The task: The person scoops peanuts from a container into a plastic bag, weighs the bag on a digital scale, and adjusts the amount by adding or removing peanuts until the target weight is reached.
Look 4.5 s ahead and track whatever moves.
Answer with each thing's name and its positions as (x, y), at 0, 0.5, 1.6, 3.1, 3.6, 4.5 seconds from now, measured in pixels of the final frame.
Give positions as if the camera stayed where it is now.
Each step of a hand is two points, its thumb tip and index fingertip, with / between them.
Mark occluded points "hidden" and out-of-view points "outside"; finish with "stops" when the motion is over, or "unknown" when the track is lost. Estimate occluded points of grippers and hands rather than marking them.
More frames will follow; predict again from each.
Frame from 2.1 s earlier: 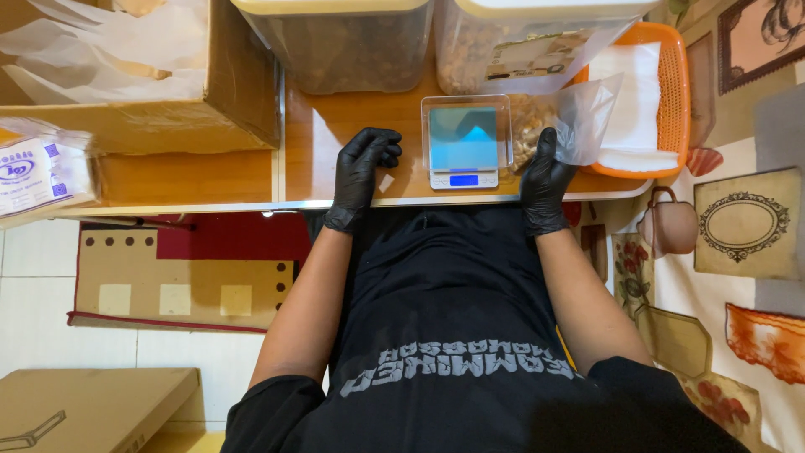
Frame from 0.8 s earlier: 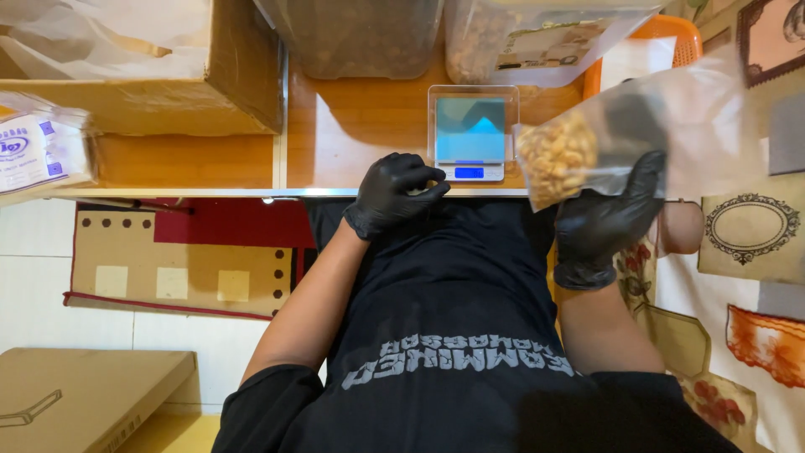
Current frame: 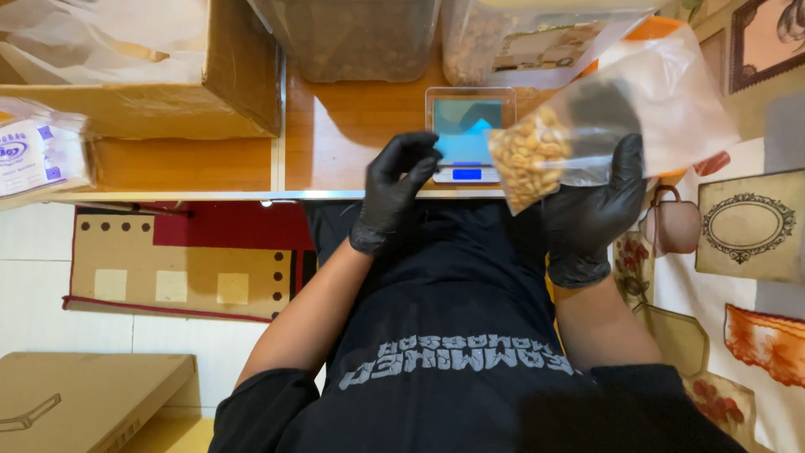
clear plastic bag of peanuts: (604, 123) (519, 121) (486, 102) (500, 123) stops
left hand: (432, 157)/(434, 135) (448, 132)/(470, 120) (414, 134)/(409, 120) (402, 124)/(401, 119) stops
right hand: (621, 148)/(626, 124) (516, 151)/(531, 120) (483, 98)/(489, 88) (504, 192)/(507, 206) stops

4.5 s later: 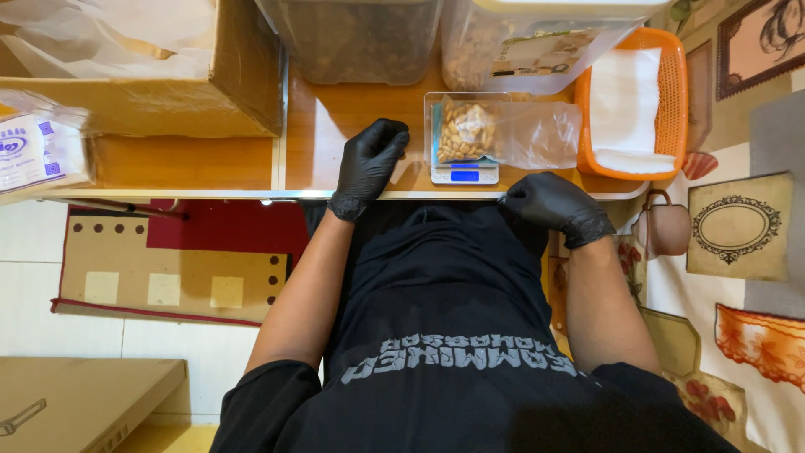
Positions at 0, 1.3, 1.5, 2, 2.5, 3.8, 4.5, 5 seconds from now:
clear plastic bag of peanuts: (502, 132) (501, 132) (503, 128) (481, 123) (498, 203) (479, 200) (474, 192) (473, 172)
left hand: (409, 134)/(408, 129) (407, 134)/(405, 129) (407, 135)/(406, 130) (403, 137)/(397, 121) (488, 260)/(502, 163) (460, 219)/(461, 157) (461, 219)/(463, 158) (448, 198)/(444, 145)
right hand: (505, 197)/(510, 214) (548, 145)/(507, 180) (546, 122)/(523, 157) (500, 115)/(511, 127) (507, 190)/(518, 160) (550, 193)/(530, 182) (516, 199)/(494, 155) (484, 211)/(476, 198)

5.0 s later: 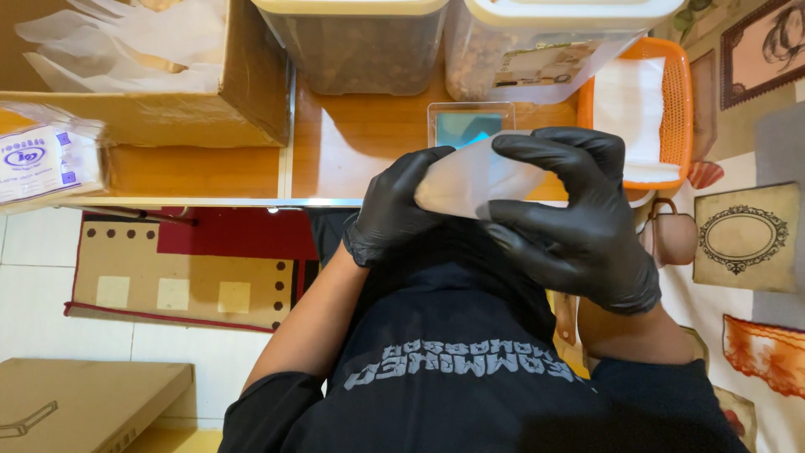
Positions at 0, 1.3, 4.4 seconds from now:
clear plastic bag of peanuts: (478, 179) (403, 125) (413, 135)
left hand: (454, 204)/(450, 151) (414, 160)/(390, 132) (418, 169)/(395, 136)

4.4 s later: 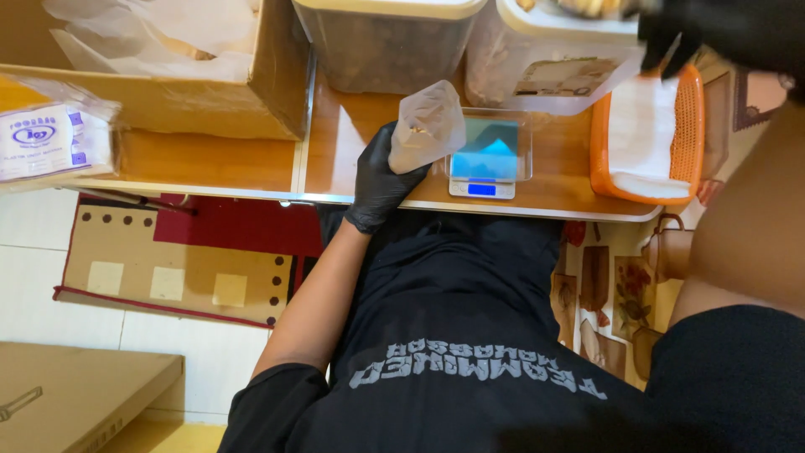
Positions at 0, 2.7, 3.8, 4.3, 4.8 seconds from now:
clear plastic bag of peanuts: (426, 127) (401, 115) (404, 113) (405, 113) (424, 123)
left hand: (429, 161)/(409, 127) (426, 157)/(391, 118) (427, 156)/(398, 123) stops

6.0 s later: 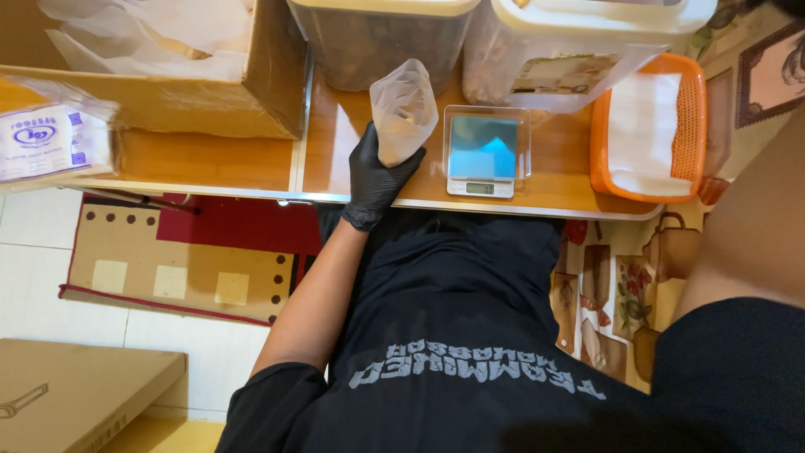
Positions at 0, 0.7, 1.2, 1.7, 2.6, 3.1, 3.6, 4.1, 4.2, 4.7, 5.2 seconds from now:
clear plastic bag of peanuts: (404, 113) (415, 118) (415, 118) (396, 111) (659, 137) (647, 151) (659, 150) (668, 144) (667, 142) (637, 139) (528, 118)
clear plastic scale tray: (487, 142) (487, 142) (487, 142) (487, 142) (507, 153) (486, 146) (492, 144) stops
left hand: (422, 150)/(396, 125) (423, 155)/(402, 130) (425, 156)/(404, 131) (427, 158)/(402, 129) (489, 209)/(481, 120) (453, 185)/(471, 103) (456, 169)/(452, 104) (454, 209)/(456, 189) (453, 212)/(457, 189) (441, 178)/(436, 171) (439, 175)/(434, 167)

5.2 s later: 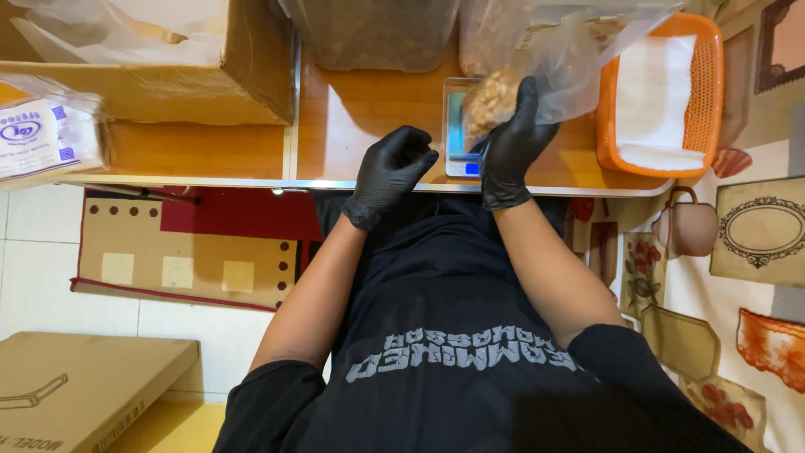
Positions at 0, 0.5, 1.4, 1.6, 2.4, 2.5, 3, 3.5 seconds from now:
clear plastic bag of peanuts: (528, 88) (521, 112) (527, 126) (527, 126) (527, 126) (526, 125) (519, 81) (483, 124)
left hand: (435, 154)/(429, 146) (437, 150)/(428, 135) (420, 132)/(423, 135) (420, 132)/(423, 134) (418, 130)/(422, 132) (416, 130)/(421, 132) (480, 184)/(432, 70) (478, 165)/(470, 123)
right hand: (531, 84)/(553, 67) (570, 119)/(603, 103) (512, 214)/(527, 218) (509, 208)/(522, 211) (555, 168)/(542, 165) (567, 162)/(556, 168) (514, 101)/(528, 108) (547, 171)/(586, 135)

